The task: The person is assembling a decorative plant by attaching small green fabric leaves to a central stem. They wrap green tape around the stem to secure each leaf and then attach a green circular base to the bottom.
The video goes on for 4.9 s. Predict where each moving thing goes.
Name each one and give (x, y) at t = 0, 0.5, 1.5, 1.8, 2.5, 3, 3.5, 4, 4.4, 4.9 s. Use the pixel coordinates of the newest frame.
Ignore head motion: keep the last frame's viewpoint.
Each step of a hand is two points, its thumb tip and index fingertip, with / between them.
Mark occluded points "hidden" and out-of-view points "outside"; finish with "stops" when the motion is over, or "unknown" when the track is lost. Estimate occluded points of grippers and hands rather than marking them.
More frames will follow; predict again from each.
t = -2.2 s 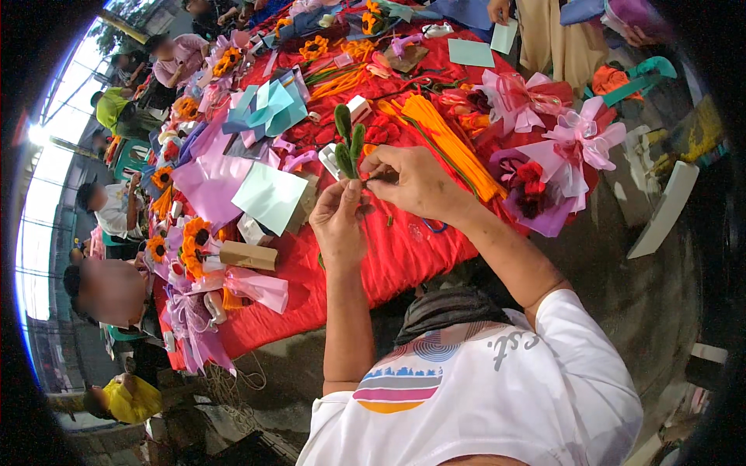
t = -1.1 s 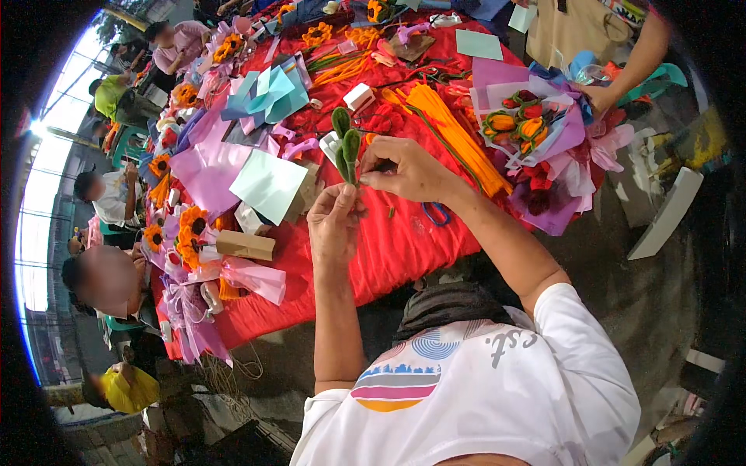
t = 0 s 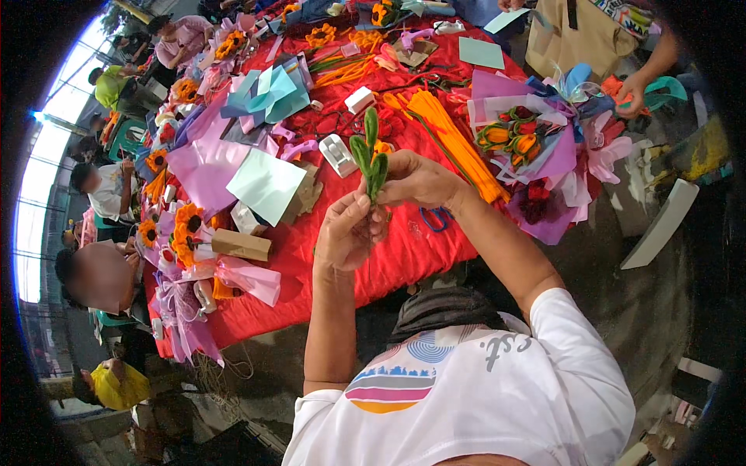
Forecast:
green fuzzy leaf sprig: (371, 161) (360, 152) (361, 144) (363, 142) (351, 141) (353, 140) (363, 146) (355, 142) (344, 139) (342, 141)
left hand: (361, 195)/(375, 187) (359, 188)/(363, 187) (365, 192)/(363, 181) (359, 194)/(358, 181) (355, 186)/(355, 183) (355, 187)/(356, 187) (352, 184)/(351, 184) (356, 192)/(351, 182) (346, 192)/(341, 184) (342, 189)/(340, 186)
right hand: (378, 198)/(365, 195) (369, 180)/(364, 179) (371, 178)/(372, 174) (372, 179)/(368, 174) (367, 179)/(369, 177) (366, 174)/(364, 171) (369, 180)/(365, 177) (364, 177)/(364, 173) (357, 174)/(353, 172) (352, 173)/(348, 172)

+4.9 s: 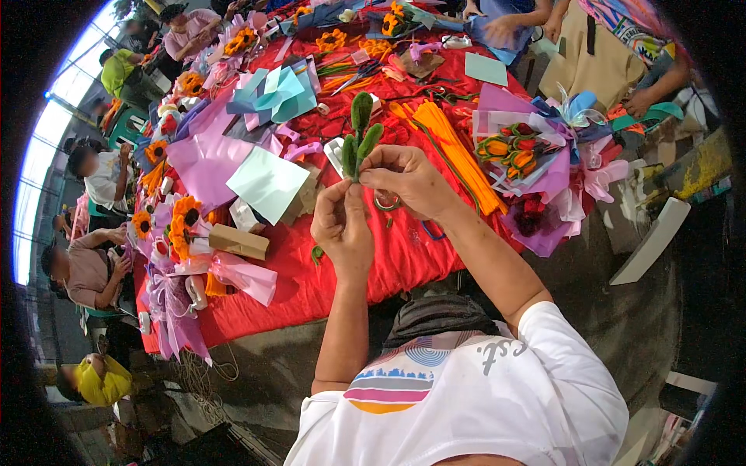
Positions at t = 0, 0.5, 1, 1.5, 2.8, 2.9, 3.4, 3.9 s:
green fuzzy leaf sprig: (358, 142) (358, 143) (372, 152) (367, 143) (362, 145) (361, 143) (351, 139) (370, 138)
left hand: (353, 188)/(352, 186) (354, 190)/(355, 189) (361, 196)/(370, 195) (366, 185)/(371, 187) (359, 192)/(353, 187) (364, 192)/(359, 183) (351, 189)/(348, 180) (360, 186)/(359, 181)
right hand: (365, 173)/(361, 172) (369, 184)/(365, 180) (381, 187)/(373, 186) (374, 176)/(369, 176) (369, 184)/(367, 181) (371, 183)/(369, 182) (367, 181)/(363, 176) (372, 180)/(366, 173)

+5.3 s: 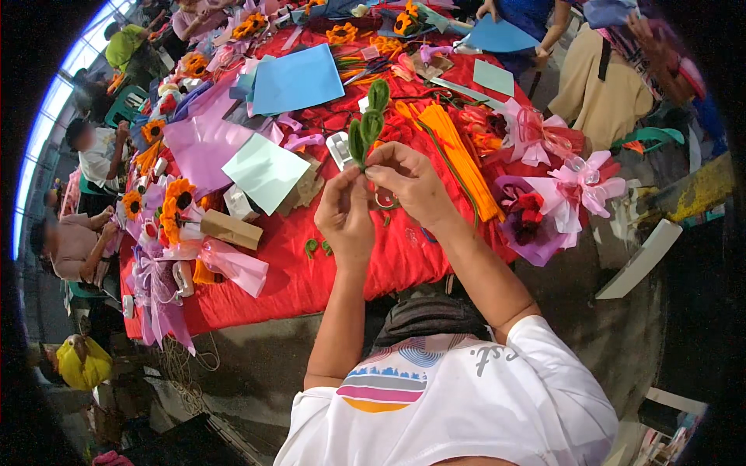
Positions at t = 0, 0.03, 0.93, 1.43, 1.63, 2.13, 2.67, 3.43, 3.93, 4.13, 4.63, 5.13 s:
green fuzzy leaf sprig: (367, 128) (367, 127) (372, 126) (365, 129) (366, 128) (369, 131) (369, 132) (365, 133) (376, 138) (381, 138) (384, 148) (393, 152)
left hand: (360, 179)/(357, 169) (361, 180)/(358, 170) (361, 181)/(356, 170) (362, 180)/(358, 175) (364, 181)/(354, 171) (362, 189)/(353, 177) (360, 185)/(357, 177) (354, 185)/(348, 169) (367, 186)/(368, 176) (374, 186)/(370, 179) (370, 190)/(371, 190) (371, 196)/(376, 202)
right hand: (374, 170)/(367, 166) (375, 170)/(367, 166) (375, 169)/(374, 161) (372, 170)/(364, 163) (371, 165)/(369, 163) (369, 171)/(368, 170) (372, 173)/(371, 170) (371, 172)/(370, 172) (375, 173)/(371, 168) (381, 171)/(379, 168) (380, 178)/(380, 181) (385, 187)/(378, 183)

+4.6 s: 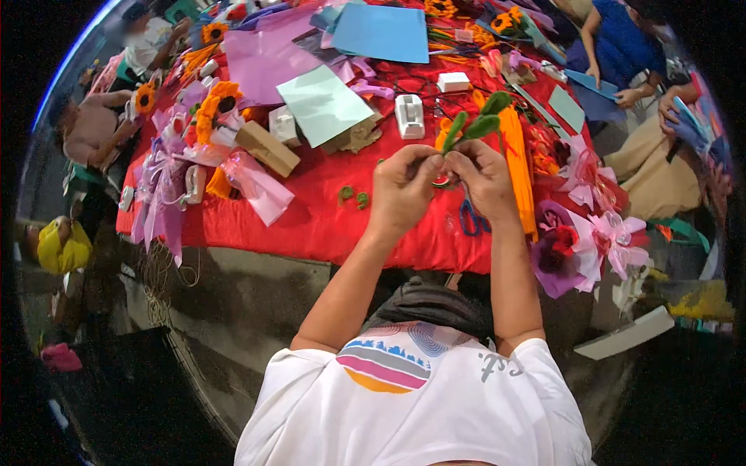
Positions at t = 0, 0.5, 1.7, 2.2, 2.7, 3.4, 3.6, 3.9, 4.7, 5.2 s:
green fuzzy leaf sprig: (470, 126) (483, 134) (456, 114) (445, 105) (453, 111) (463, 114) (460, 113) (460, 112) (460, 112) (447, 107)
left hand: (442, 160)/(441, 160) (448, 165)/(448, 173) (433, 153)/(437, 153) (427, 156)/(428, 146) (429, 156)/(427, 148) (433, 157)/(429, 148) (427, 158)/(428, 146) (429, 160)/(428, 149) (431, 160)/(431, 154) (426, 154)/(424, 151)
right hand: (454, 153)/(451, 155) (462, 163)/(455, 156) (447, 155)/(443, 151) (440, 149)/(437, 144) (442, 151)/(438, 148) (445, 149)/(443, 146) (441, 147)/(440, 145) (442, 147)/(442, 147) (443, 151)/(441, 145) (436, 148)/(432, 147)

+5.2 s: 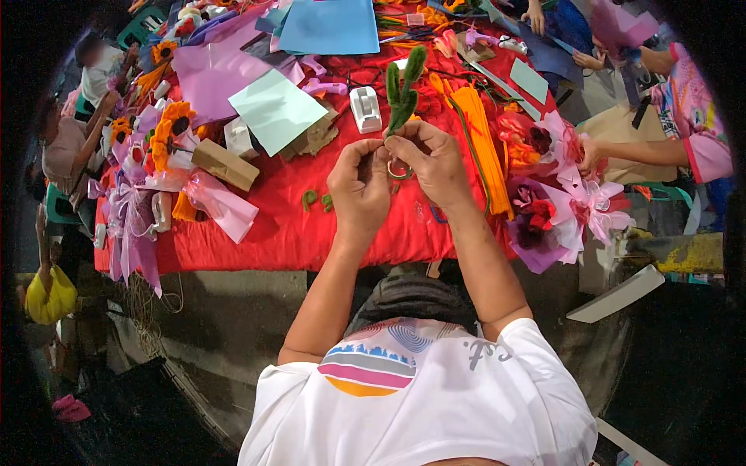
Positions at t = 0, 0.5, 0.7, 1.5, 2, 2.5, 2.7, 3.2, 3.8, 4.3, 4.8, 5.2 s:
green fuzzy leaf sprig: (401, 96) (397, 94) (404, 92) (417, 89) (408, 82) (374, 87) (379, 92) (393, 57) (371, 36) (257, 74) (244, 94) (353, 122)
green floral tape roll: (399, 168) (399, 168) (399, 168) (399, 168) (399, 168) (399, 168) (399, 168) (399, 168) (390, 154) (447, 148) (449, 145) (463, 143)
left hand: (383, 149)/(382, 145) (379, 150)/(378, 148) (387, 149)/(385, 149) (388, 152)/(389, 149) (386, 146)/(385, 139) (366, 141)/(370, 141) (365, 143)/(369, 146) (371, 94)/(367, 98) (355, 88)/(355, 93) (275, 117)/(281, 125) (269, 146)/(270, 148) (351, 172)/(351, 173)
right hand: (393, 141)/(390, 140) (395, 141)/(390, 138) (398, 140)/(394, 140) (405, 135)/(402, 134) (397, 129)/(394, 131) (379, 144)/(375, 133) (377, 146)/(374, 137) (385, 119)/(376, 110) (395, 162)/(388, 155) (435, 160)/(436, 136) (451, 140)/(450, 135) (465, 131)/(479, 130)

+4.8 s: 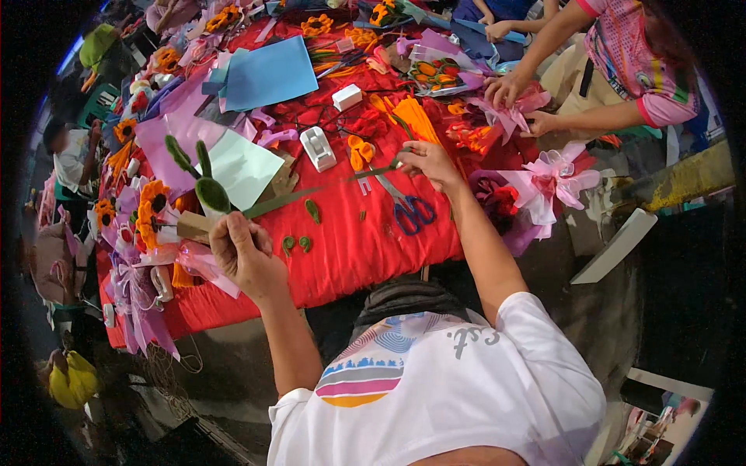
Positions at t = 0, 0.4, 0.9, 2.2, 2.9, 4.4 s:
green fuzzy leaf sprig: (203, 181) (299, 177) (360, 156) (374, 160) (368, 159) (357, 144)
left hand: (235, 218)/(237, 219) (308, 220)/(309, 221) (355, 208)/(356, 213) (358, 223)/(352, 217) (355, 221)/(360, 220) (351, 216)/(357, 211)
right hand: (400, 157)/(399, 152) (412, 144)/(425, 139) (368, 220)/(359, 201) (360, 208)/(363, 206) (363, 211)/(361, 207) (364, 197)/(355, 196)

